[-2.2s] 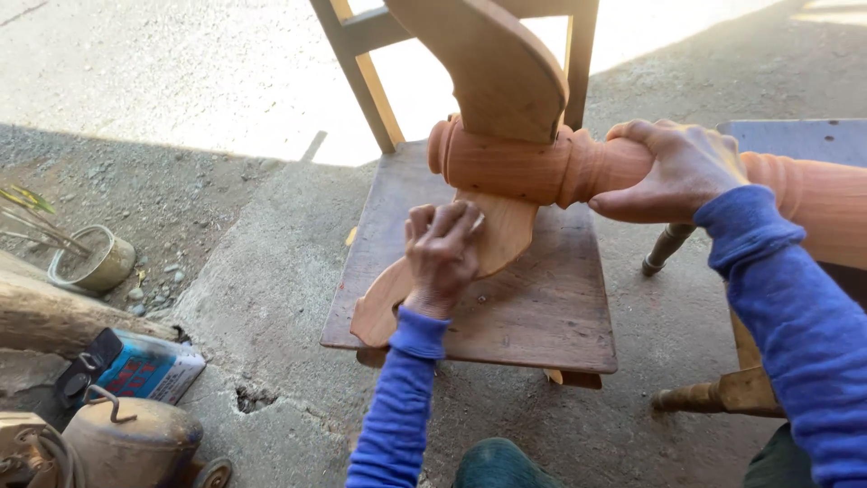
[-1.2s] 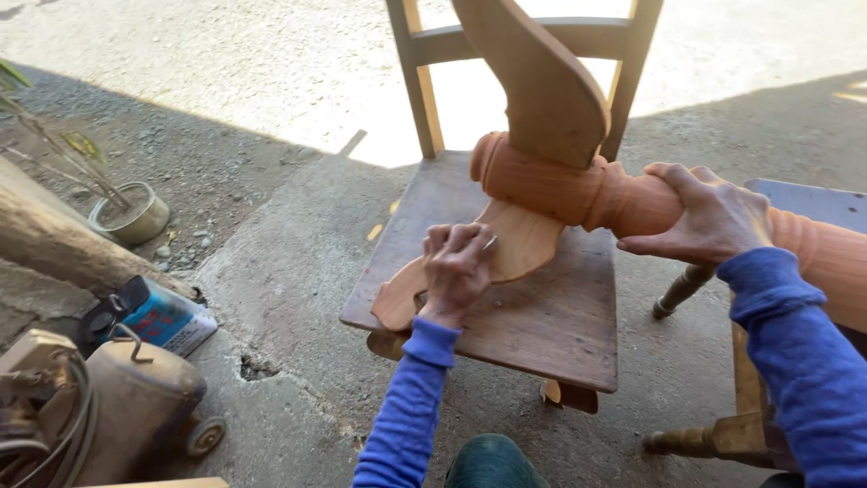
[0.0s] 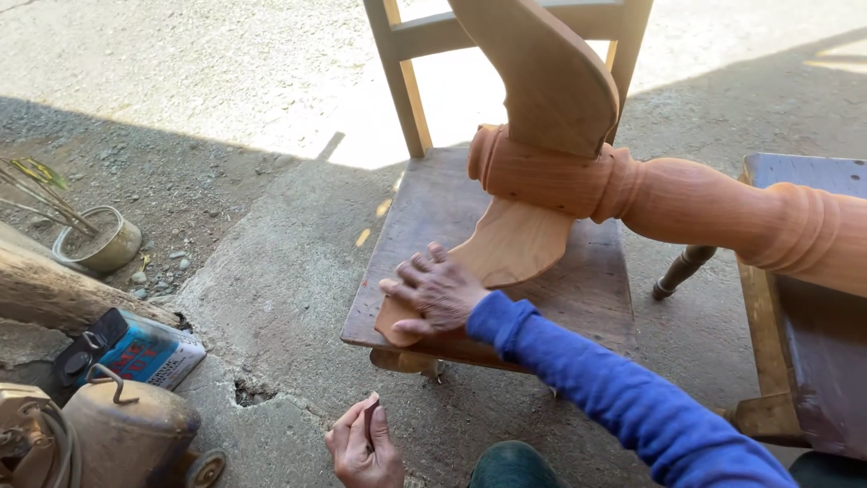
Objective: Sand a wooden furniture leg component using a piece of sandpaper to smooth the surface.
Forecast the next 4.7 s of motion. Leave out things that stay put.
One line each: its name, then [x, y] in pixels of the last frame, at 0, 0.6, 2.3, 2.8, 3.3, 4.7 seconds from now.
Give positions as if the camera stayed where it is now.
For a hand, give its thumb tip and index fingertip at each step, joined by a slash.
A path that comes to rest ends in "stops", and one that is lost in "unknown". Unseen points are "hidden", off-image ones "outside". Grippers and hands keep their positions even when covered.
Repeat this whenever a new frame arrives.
wooden pedestal leg with curved feet: [576, 178] [586, 169] [593, 186] [578, 180] [565, 175] [577, 188]
folded piece of sandpaper: [370, 413] [426, 345] [462, 294] [484, 262] [496, 229] [699, 200]
left hand: [380, 406]/[373, 395] [421, 351]/[424, 323] [468, 293]/[467, 279] [495, 269]/[499, 259] [512, 235]/[505, 223] [710, 209]/[704, 194]
right hand: [400, 327]/[391, 277] [457, 268]/[481, 238] [631, 293]/[632, 254] unknown

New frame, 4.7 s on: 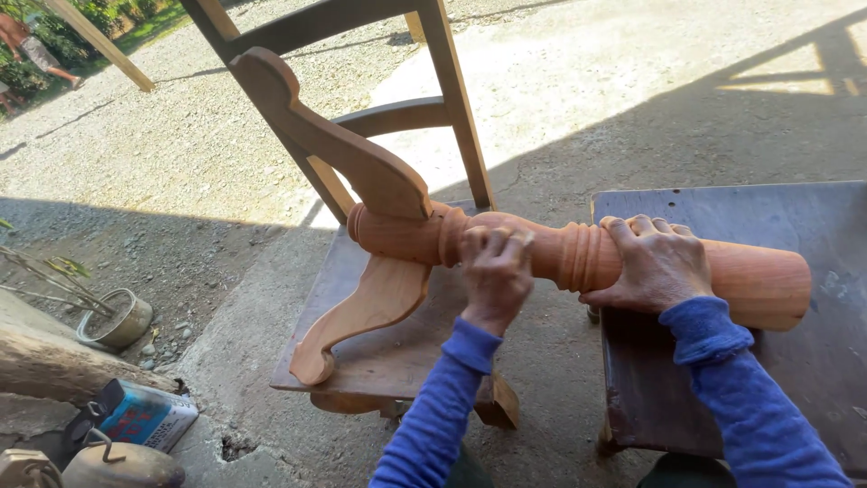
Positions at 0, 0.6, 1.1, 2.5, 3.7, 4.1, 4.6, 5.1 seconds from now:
wooden pedestal leg with curved feet: [428, 236] [436, 235] [431, 233] [438, 226] [456, 239] [445, 242] [458, 245] [461, 242]
folded piece of sandpaper: [518, 239] [407, 234] [373, 220] [365, 293] [383, 302] [363, 303] [345, 326] [350, 308]
left hand: [525, 245]/[522, 232] [415, 233]/[407, 224] [391, 222]/[386, 217] [368, 295]/[369, 284] [384, 308]/[382, 287] [361, 317]/[360, 297] [344, 334]/[346, 319] [351, 317]/[362, 313]
right hand: [583, 303]/[609, 226] [586, 305]/[603, 226] [584, 302]/[606, 227] [592, 296]/[615, 222] [500, 281]/[499, 210] [494, 288]/[484, 221] [422, 282]/[442, 264] [424, 281]/[445, 264]

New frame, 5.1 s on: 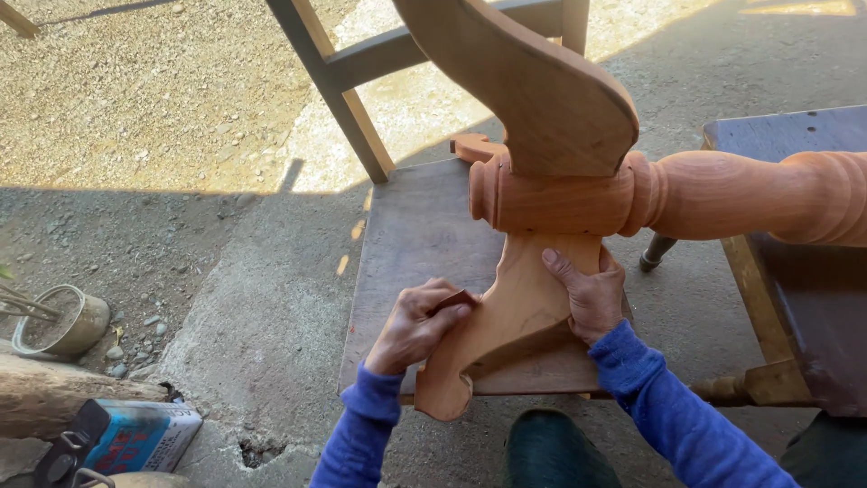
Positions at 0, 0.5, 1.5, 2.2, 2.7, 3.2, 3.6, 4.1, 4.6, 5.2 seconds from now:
folded piece of sandpaper: [459, 300] [494, 283] [450, 324] [465, 288] [439, 313] [470, 294] [509, 267] [535, 257] [558, 247] [550, 320]
left hand: [465, 310]/[475, 303] [481, 303]/[490, 285] [460, 326]/[468, 311] [471, 300]/[480, 294] [452, 317]/[462, 311] [479, 302]/[487, 291] [508, 271]/[510, 253] [517, 278]/[529, 244] [540, 268]/[546, 236] [534, 324]/[549, 289]
right hand: [551, 254]/[563, 231] [552, 252]/[562, 229] [554, 252]/[566, 227] [553, 254]/[564, 232] [552, 253]/[562, 228] [552, 252]/[563, 229] [555, 251]/[564, 230] [560, 250]/[565, 232] [576, 251]/[562, 231] [579, 258]/[560, 238]

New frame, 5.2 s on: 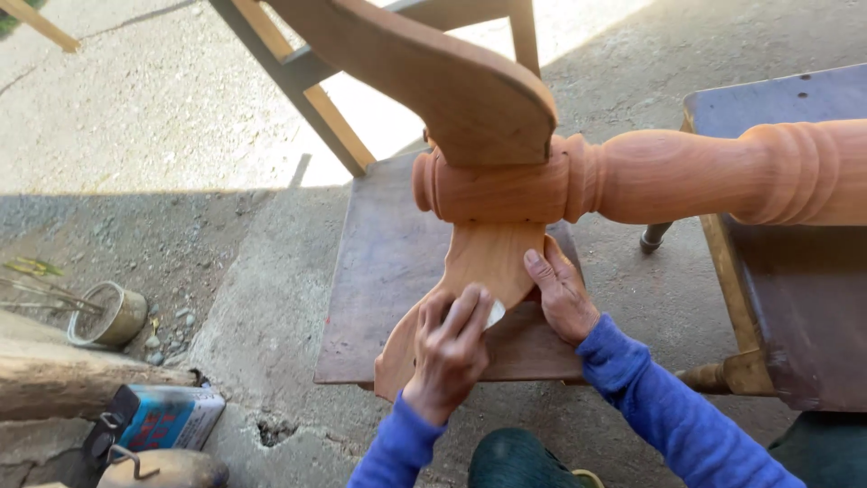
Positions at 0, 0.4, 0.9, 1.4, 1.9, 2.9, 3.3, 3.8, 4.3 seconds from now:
wooden pedestal leg with curved feet: [534, 188] [534, 185] [535, 190] [530, 184] [531, 176] [531, 192] [538, 185] [539, 179] [551, 172]
folded piece of sandpaper: [493, 313] [501, 307] [510, 319] [542, 283] [562, 240] [528, 310] [510, 324] [489, 313] [481, 286]
left hand: [480, 318]/[489, 284] [483, 315]/[495, 284] [493, 323]/[511, 288] [527, 297]/[535, 259] [545, 272]/[544, 240] [519, 311]/[530, 281] [498, 323]/[513, 293] [481, 311]/[489, 289] [466, 296]/[476, 274]
right hand: [531, 250]/[519, 229] [540, 245]/[518, 230] [583, 237]/[521, 224] [595, 233]/[519, 228] [598, 230]/[522, 228] [586, 235]/[517, 234] [547, 245]/[521, 236] [539, 245]/[521, 235] [521, 256]/[528, 226]

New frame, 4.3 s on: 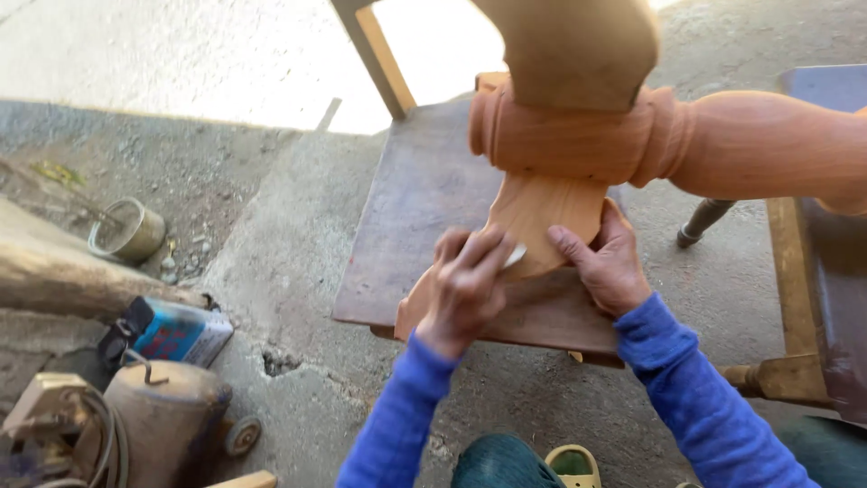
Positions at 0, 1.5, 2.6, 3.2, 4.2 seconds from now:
wooden pedestal leg with curved feet: [603, 142] [596, 140] [604, 136] [596, 139] [622, 146]
folded piece of sandpaper: [513, 255] [415, 291] [413, 319] [424, 318] [458, 338]
left hand: [496, 264]/[511, 241] [415, 295]/[427, 279] [416, 326]/[413, 313] [428, 317]/[417, 308] [439, 339]/[454, 315]

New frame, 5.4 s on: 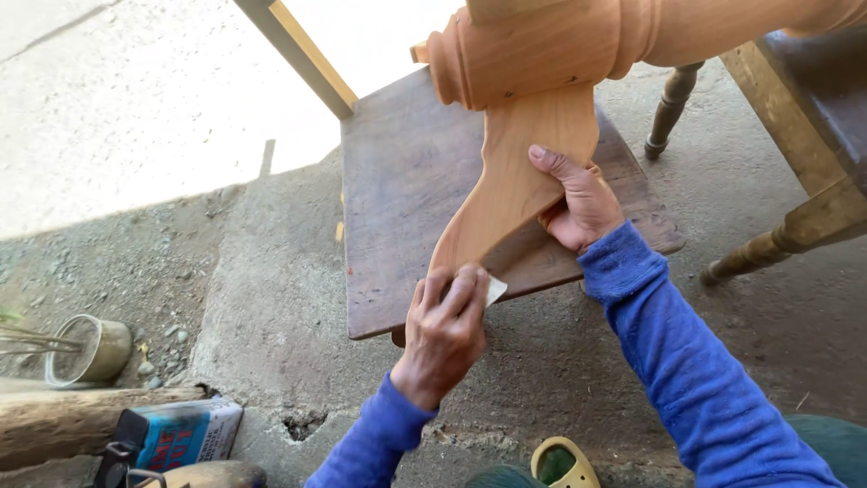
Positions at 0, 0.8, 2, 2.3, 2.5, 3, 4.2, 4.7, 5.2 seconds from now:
wooden pedestal leg with curved feet: [576, 43] [586, 45] [587, 47] [595, 50] [597, 52] [591, 56] [562, 65] [552, 72] [565, 71]
folded piece of sandpaper: [493, 289] [495, 282] [501, 279] [491, 295] [537, 243] [517, 247] [430, 367] [487, 334] [467, 348]
left hand: [473, 293]/[483, 261] [476, 293]/[492, 264] [483, 290]/[498, 260] [482, 300]/[491, 270] [505, 262]/[524, 228] [490, 265]/[505, 238] [413, 362]/[431, 340] [460, 340]/[475, 318] [460, 340]/[468, 320]
right hand: [538, 149]/[534, 130] [540, 151]/[540, 133] [544, 151]/[543, 131] [546, 150]/[544, 129] [546, 148]/[542, 128] [566, 132]/[543, 122] [534, 148]/[539, 127] stops

